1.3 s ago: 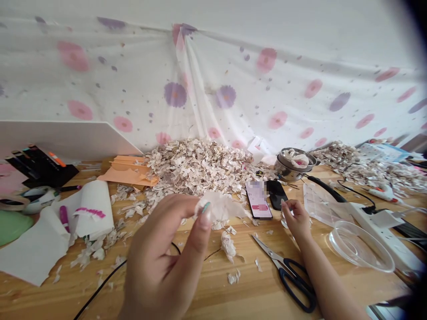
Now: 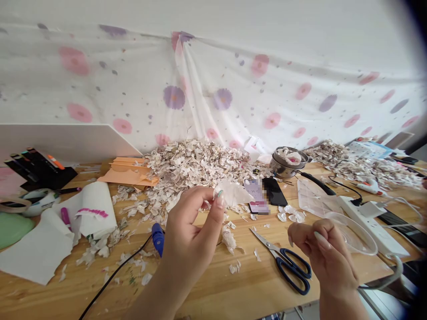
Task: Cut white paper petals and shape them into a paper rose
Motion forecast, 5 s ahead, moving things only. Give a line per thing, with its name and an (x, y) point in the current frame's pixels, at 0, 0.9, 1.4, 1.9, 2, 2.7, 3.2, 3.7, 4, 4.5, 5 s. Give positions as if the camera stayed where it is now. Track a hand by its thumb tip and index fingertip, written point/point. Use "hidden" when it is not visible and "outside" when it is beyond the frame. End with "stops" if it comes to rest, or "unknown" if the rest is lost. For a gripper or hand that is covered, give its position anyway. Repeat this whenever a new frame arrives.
white paper petal: (232, 193) (241, 248) (225, 275) (222, 278) stops
left hand: (220, 199)/(223, 203) (237, 249)/(239, 257) (214, 279)/(216, 285) outside outside outside outside outside outside outside outside
right hand: (315, 234)/(318, 243) (272, 286)/(272, 289) outside outside outside outside outside outside outside outside outside

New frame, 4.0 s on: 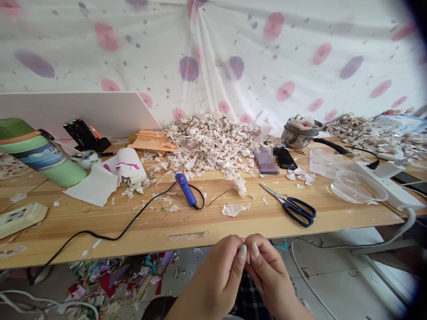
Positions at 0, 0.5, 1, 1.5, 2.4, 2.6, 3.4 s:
white paper petal: (234, 210) (234, 210) (234, 210) (235, 208) (242, 224) (244, 223) (231, 226)
left hand: (246, 251)/(248, 263) (246, 244)/(247, 255) (239, 232)/(240, 251) (228, 209)/(225, 203) (231, 234)/(245, 233) (231, 233)/(245, 231) (226, 227)/(231, 238)
right hand: (251, 246)/(245, 257) (251, 238)/(247, 250) (256, 229)/(250, 241) (270, 224)/(271, 235) (249, 219)/(247, 227) (256, 217)/(250, 215) (292, 213)/(297, 212)

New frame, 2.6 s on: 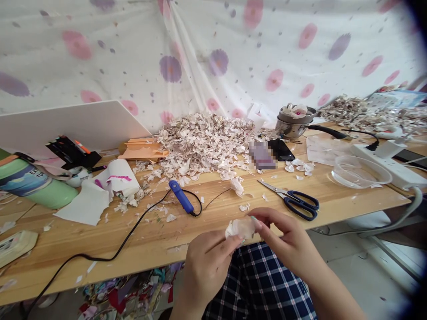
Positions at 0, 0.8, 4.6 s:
white paper petal: (242, 228) (227, 236) (255, 258)
dark blue-handled scissors: (287, 196) (287, 199) (310, 243)
left hand: (230, 241)/(244, 238) (222, 237)/(228, 248) unknown
right hand: (254, 220)/(248, 218) (294, 207)/(300, 206) (263, 250)/(271, 246)

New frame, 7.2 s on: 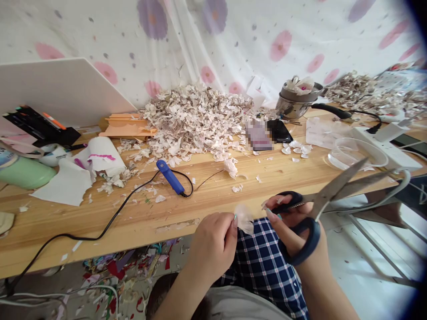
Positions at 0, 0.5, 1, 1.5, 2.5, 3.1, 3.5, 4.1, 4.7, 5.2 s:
white paper petal: (244, 220) (224, 186) (230, 199) (233, 198) (226, 198) (222, 201) (221, 203) (219, 212) (220, 208) (222, 206)
dark blue-handled scissors: (312, 210) (236, 246) (243, 238) (244, 239) (243, 238) (244, 241) (246, 245) (257, 258) (258, 257) (266, 243)
left hand: (233, 221)/(235, 230) (216, 199)/(222, 210) (228, 213)/(234, 219) (227, 214)/(234, 218) (225, 213)/(231, 224) (221, 217)/(228, 220) (220, 218)/(226, 224) (215, 225)/(219, 232) (224, 215)/(231, 222) (225, 213)/(229, 221)
right hand: (268, 212)/(278, 207) (224, 283)/(215, 229) (235, 264)/(222, 219) (236, 259)/(221, 222) (234, 251)/(232, 252) (236, 259)/(236, 259) (235, 272)/(240, 266) (252, 287)/(257, 286) (243, 272)/(254, 277) (260, 266)/(242, 236)

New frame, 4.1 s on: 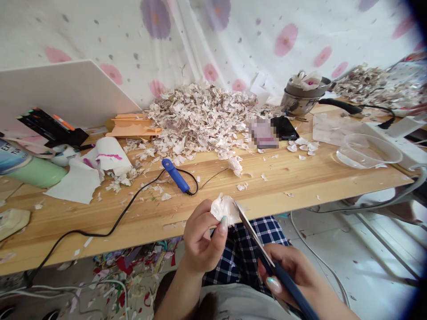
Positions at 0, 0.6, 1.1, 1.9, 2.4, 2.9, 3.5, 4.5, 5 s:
white paper petal: (225, 210) (227, 206) (228, 204) (237, 210) (243, 216) (242, 215) (240, 220) (239, 228) (239, 228)
dark blue-handled scissors: (265, 256) (265, 255) (273, 241) (269, 260) (273, 255) (273, 254) (275, 256) (281, 263) (286, 264)
left hand: (221, 223)/(226, 229) (231, 213)/(237, 220) (231, 210)/(236, 219) (238, 218)/(239, 231) (246, 222)/(247, 237) (245, 223)/(244, 239) (245, 225)/(242, 245) (243, 235)/(240, 251) (240, 232)/(238, 251)
right hand: (260, 285)/(265, 284) (250, 270)/(261, 275) (267, 264)/(248, 234) (271, 301)/(249, 253) (279, 291)/(253, 260) (278, 278)/(260, 271) (281, 279)/(272, 282) (291, 292)/(292, 295) (295, 294)/(299, 296)

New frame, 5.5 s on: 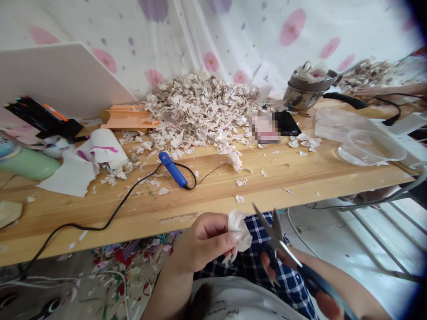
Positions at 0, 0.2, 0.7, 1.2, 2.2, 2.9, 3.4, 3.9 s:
white paper petal: (239, 230) (251, 247) (250, 255) (249, 263) (250, 284) (249, 260) (231, 204) (240, 207)
dark blue-handled scissors: (289, 270) (291, 275) (291, 271) (295, 272) (303, 279) (317, 237) (283, 219) (281, 208)
left hand: (240, 235)/(234, 255) (251, 252)/(242, 271) (251, 261)/(240, 277) (251, 268)/(232, 282) (244, 290)/(238, 294) (254, 260)/(241, 276) (232, 209)/(236, 223) (242, 218)/(246, 228)

